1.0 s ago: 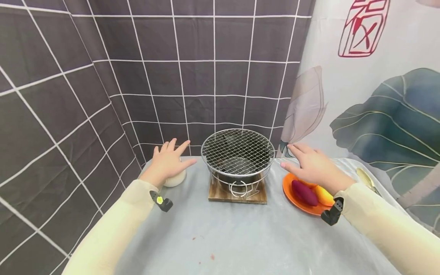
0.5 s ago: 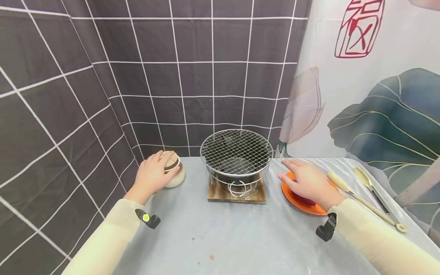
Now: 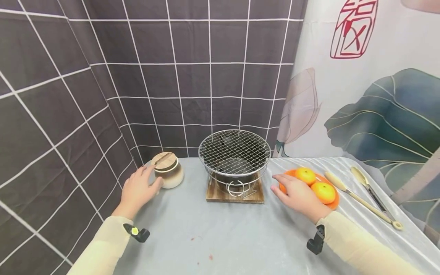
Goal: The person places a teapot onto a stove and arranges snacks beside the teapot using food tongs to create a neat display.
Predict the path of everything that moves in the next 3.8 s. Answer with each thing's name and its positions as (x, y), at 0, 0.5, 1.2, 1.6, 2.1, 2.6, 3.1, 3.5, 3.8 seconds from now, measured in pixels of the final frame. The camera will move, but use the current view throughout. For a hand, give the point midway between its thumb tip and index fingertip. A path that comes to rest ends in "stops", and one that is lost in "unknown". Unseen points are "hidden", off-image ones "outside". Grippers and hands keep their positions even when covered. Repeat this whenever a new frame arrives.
left hand: (158, 172) (154, 176) (155, 178) (159, 179) (162, 180) stops
right hand: (275, 183) (264, 196) (257, 202) stops

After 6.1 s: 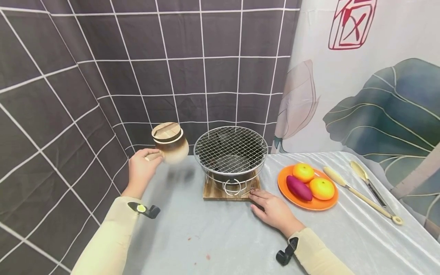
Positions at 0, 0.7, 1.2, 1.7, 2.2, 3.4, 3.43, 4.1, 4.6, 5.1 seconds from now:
ceramic teapot with wooden lid: (171, 144) (172, 134) (176, 127) (182, 123) (190, 118) (211, 116) (212, 116) (216, 121) stops
left hand: (161, 154) (162, 144) (165, 136) (171, 132) (180, 127) (203, 124) (203, 124) (208, 129) stops

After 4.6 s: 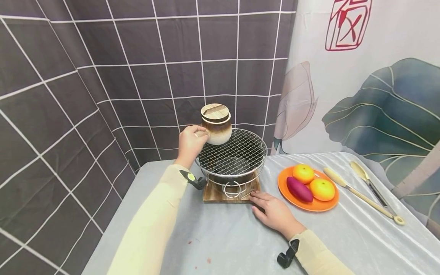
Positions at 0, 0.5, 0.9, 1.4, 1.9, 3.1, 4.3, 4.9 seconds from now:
left hand: (209, 133) (209, 133) (209, 134) (209, 134) (208, 133) (187, 131) (197, 178) (219, 197)

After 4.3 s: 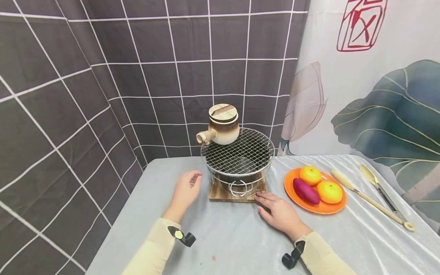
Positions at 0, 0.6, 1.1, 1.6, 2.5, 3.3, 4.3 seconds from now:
left hand: (204, 176) (225, 195) (235, 201) stops

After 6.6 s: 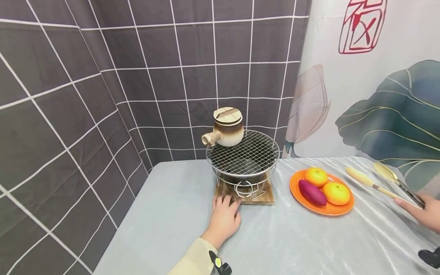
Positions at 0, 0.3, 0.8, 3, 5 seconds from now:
cream-tipped food tongs: (386, 191) (385, 192) (383, 193) (371, 210) hidden

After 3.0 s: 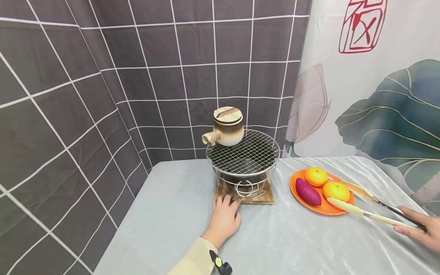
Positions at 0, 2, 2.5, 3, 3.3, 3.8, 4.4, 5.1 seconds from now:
cream-tipped food tongs: (373, 209) hidden (358, 164) (343, 149) (333, 142) (317, 140) (297, 139) (284, 139)
orange mandarin: (336, 192) hidden (322, 157) (311, 143) (300, 137) (288, 135) (270, 134) (258, 134)

